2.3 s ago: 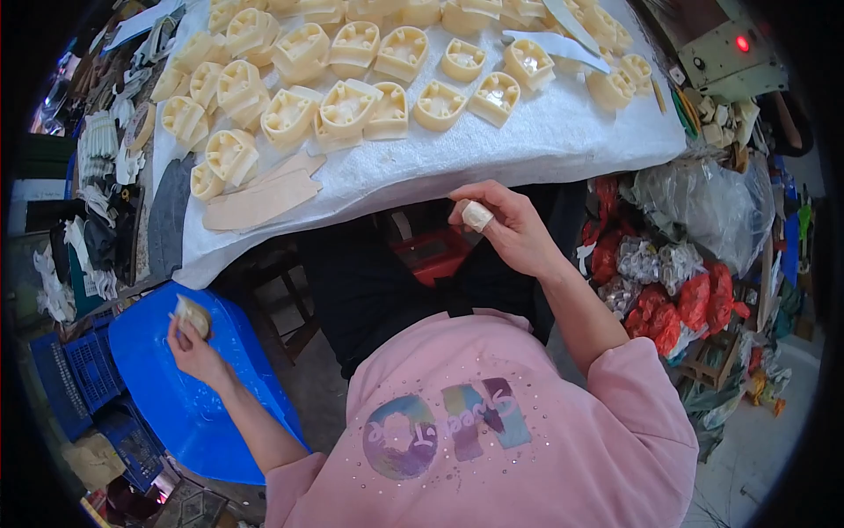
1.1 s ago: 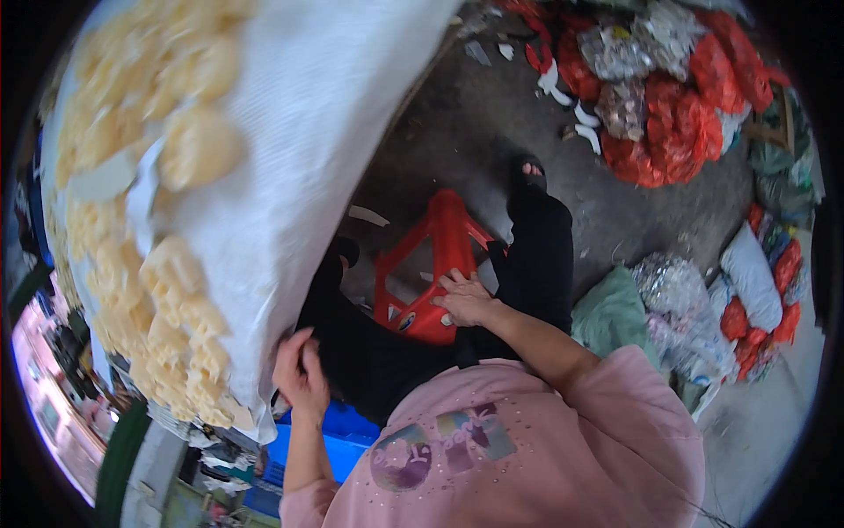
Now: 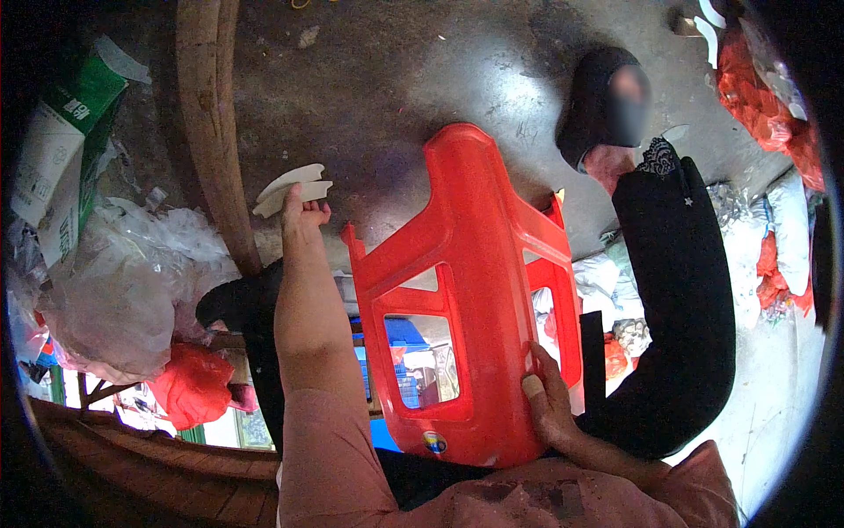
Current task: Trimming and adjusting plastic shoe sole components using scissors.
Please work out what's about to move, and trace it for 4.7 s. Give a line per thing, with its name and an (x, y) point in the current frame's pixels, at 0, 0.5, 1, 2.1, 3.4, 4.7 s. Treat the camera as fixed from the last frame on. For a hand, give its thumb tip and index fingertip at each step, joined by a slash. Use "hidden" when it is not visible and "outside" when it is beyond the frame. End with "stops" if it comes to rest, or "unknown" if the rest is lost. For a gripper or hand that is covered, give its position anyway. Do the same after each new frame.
bunch of off-white leather strips: (293, 189) (319, 201) outside outside hidden hidden
left hand: (298, 180)/(299, 185) (319, 198)/(316, 187) outside outside (294, 527)/outside outside
right hand: (526, 378)/(532, 346) (506, 379)/(514, 339) (432, 394)/(416, 349) outside unknown

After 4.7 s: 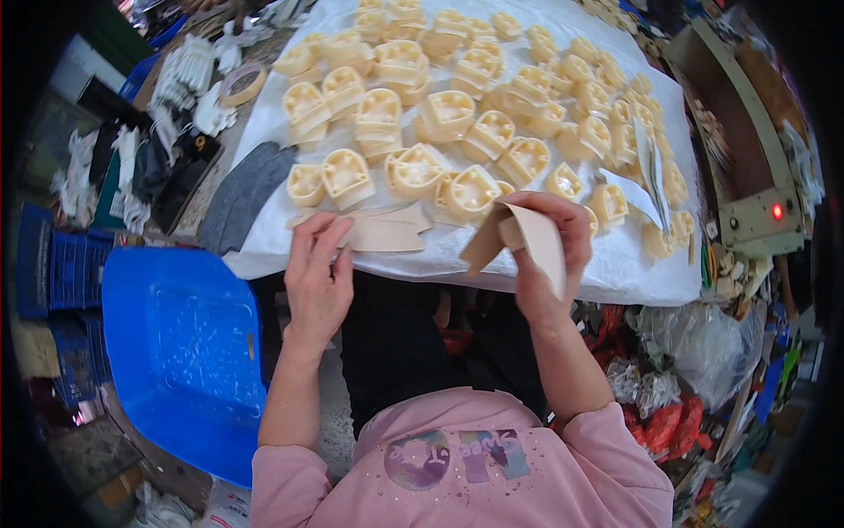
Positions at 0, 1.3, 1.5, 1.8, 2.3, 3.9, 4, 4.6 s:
beige leather strip: (520, 238) (451, 260) (454, 264) (457, 265) (454, 265) (476, 289) (477, 288) (489, 273)
cream plastic shoe heel: (608, 202) (608, 202) (608, 202) (608, 202) (605, 200) (517, 320) (517, 320) (512, 292)
left hand: (347, 251)/(350, 223) (422, 254)/(444, 225) (427, 257)/(451, 230) (430, 258)/(454, 233) (426, 258)/(453, 233) (466, 292)/(497, 263) unknown
right hand: (505, 229)/(525, 204) (571, 254)/(580, 220) (570, 252)/(584, 218) (572, 261)/(575, 233) (620, 235)/(613, 205) (525, 317)/(542, 310) (526, 316)/(542, 309) (529, 308)/(539, 283)

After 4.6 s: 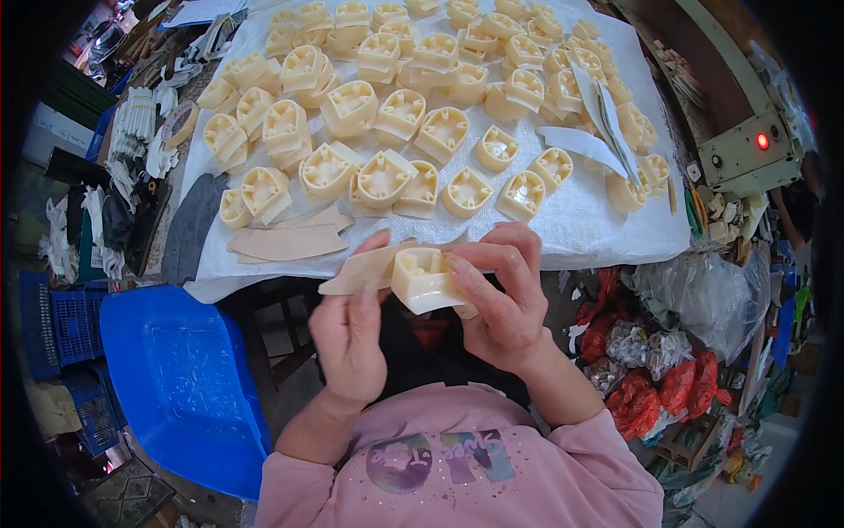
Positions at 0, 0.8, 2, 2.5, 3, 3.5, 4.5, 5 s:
beige leather strip: (382, 264) (438, 259) (426, 293) (435, 295) (433, 300) (433, 299) (434, 304) (423, 302)
cream plastic shoe heel: (426, 279) (443, 270) (427, 297) (436, 284) (434, 289) (436, 289) (444, 296) (437, 298)
left hand: (357, 280)/(384, 241) (400, 274)/(419, 252) (413, 281)/(447, 264) (405, 296)/(402, 273) (404, 290)/(407, 281) (412, 292)/(413, 282) (413, 318)/(392, 259) (423, 334)/(409, 258)
right hand: (455, 292)/(443, 266) (464, 303)/(456, 280) (454, 314)/(440, 296) (465, 312)/(451, 282) (459, 316)/(450, 290) (459, 312)/(453, 294) (474, 315)/(456, 297) (458, 315)/(451, 297)

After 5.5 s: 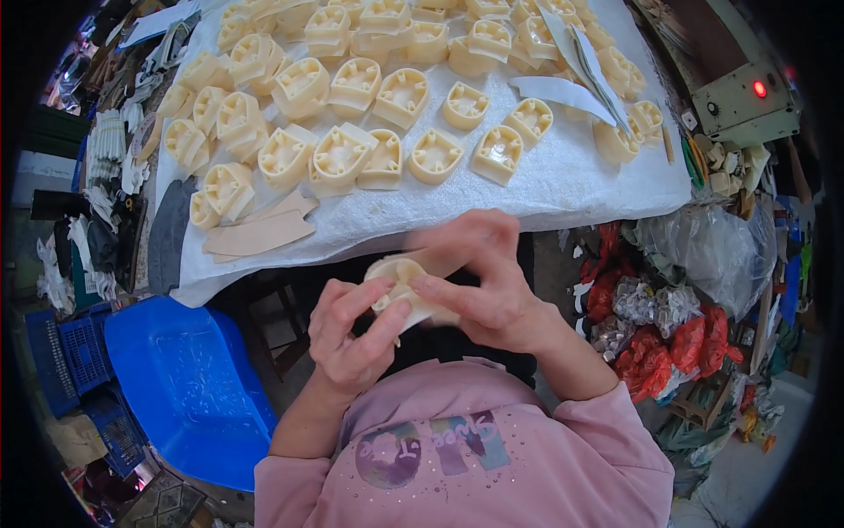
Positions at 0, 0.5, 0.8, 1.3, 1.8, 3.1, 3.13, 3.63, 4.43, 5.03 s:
beige leather strip: (402, 261) (426, 274) (429, 267) (392, 256) (416, 264) (419, 294) (418, 294) (432, 291) (432, 237) (406, 269)
cream plastic shoe heel: (400, 288) (405, 314) (418, 297) (389, 268) (411, 279) (420, 289) (420, 289) (429, 288) (432, 268) (406, 294)
left hand: (391, 301)/(397, 299) (405, 326)/(408, 329) (414, 317)/(421, 321) (383, 286)/(387, 276) (403, 295)/(410, 288) (420, 304)/(404, 293) (419, 302)/(400, 290) (421, 284)/(410, 276) (390, 308)/(397, 233) (382, 271)/(410, 235)
right hand: (433, 320)/(423, 283) (459, 279)/(446, 239) (472, 270)/(449, 261) (501, 271)/(467, 262) (448, 276)/(435, 261) (432, 274)/(416, 236) (437, 263)/(420, 227) (435, 269)/(435, 259) (444, 295)/(442, 218) (418, 321)/(412, 247)

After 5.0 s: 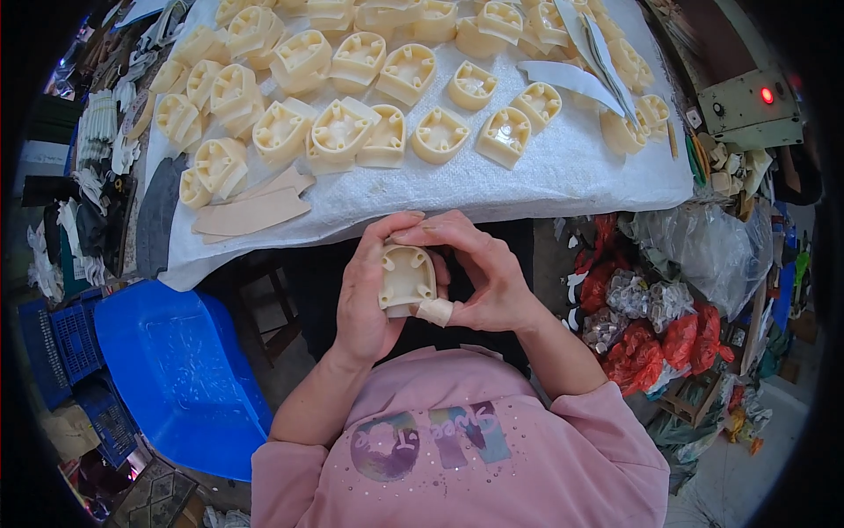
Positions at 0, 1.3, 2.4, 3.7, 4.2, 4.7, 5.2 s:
beige leather strip: (406, 251) (394, 225) (430, 238) (387, 256) (225, 341) (221, 348) (215, 359)
cream plastic shoe heel: (406, 277) (402, 254) (424, 264) (388, 262) (225, 341) (221, 348) (215, 359)
left hand: (381, 253)/(411, 216) (368, 246)/(374, 190) (435, 276)/(419, 222) (366, 291)/(367, 247) (216, 337)/(217, 333) (177, 309)/(169, 296) (247, 258)/(241, 243)
right hand: (417, 306)/(415, 228) (425, 253)/(399, 210) (444, 230)/(427, 222) (388, 295)/(387, 240) (293, 233)/(281, 225) (295, 208)/(281, 204) (299, 205)/(281, 203)

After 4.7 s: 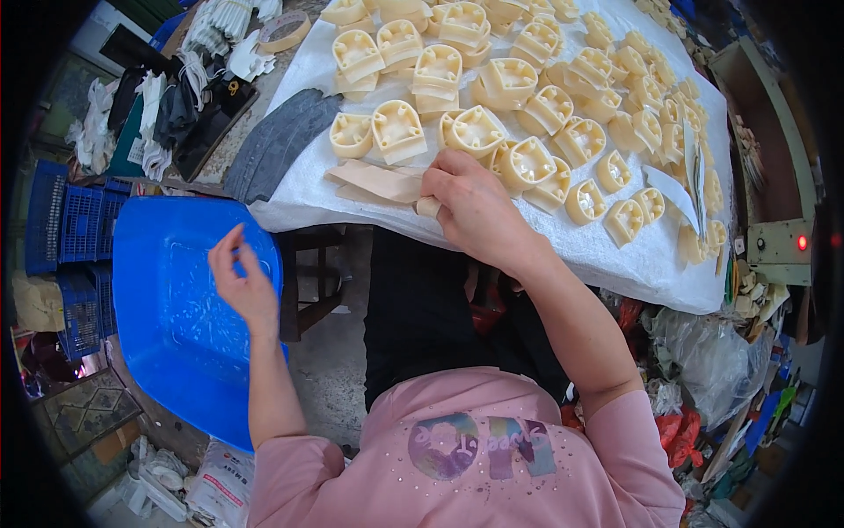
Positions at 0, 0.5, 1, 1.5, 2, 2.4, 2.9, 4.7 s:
beige leather strip: (382, 182) (382, 183) (380, 181) (380, 181) (409, 154) (611, 125) (445, 232) (488, 250)
cream plastic shoe heel: (527, 162) (527, 162) (527, 162) (527, 162) (527, 162) (527, 162) (527, 162) (569, 307)
left hand: (242, 245)/(239, 228) (377, 230)/(386, 214) (380, 228)/(392, 213) (384, 232)/(400, 212) (391, 225)/(408, 201) (411, 225)/(424, 193) (442, 212)/(472, 195) (502, 258)/(531, 234)
right hand: (444, 205)/(433, 195) (448, 204)/(431, 194) (434, 209)/(433, 200) (443, 212)/(434, 202) (481, 190)/(486, 170) (619, 184)/(633, 175) (546, 243)/(538, 209) (564, 299)/(589, 292)

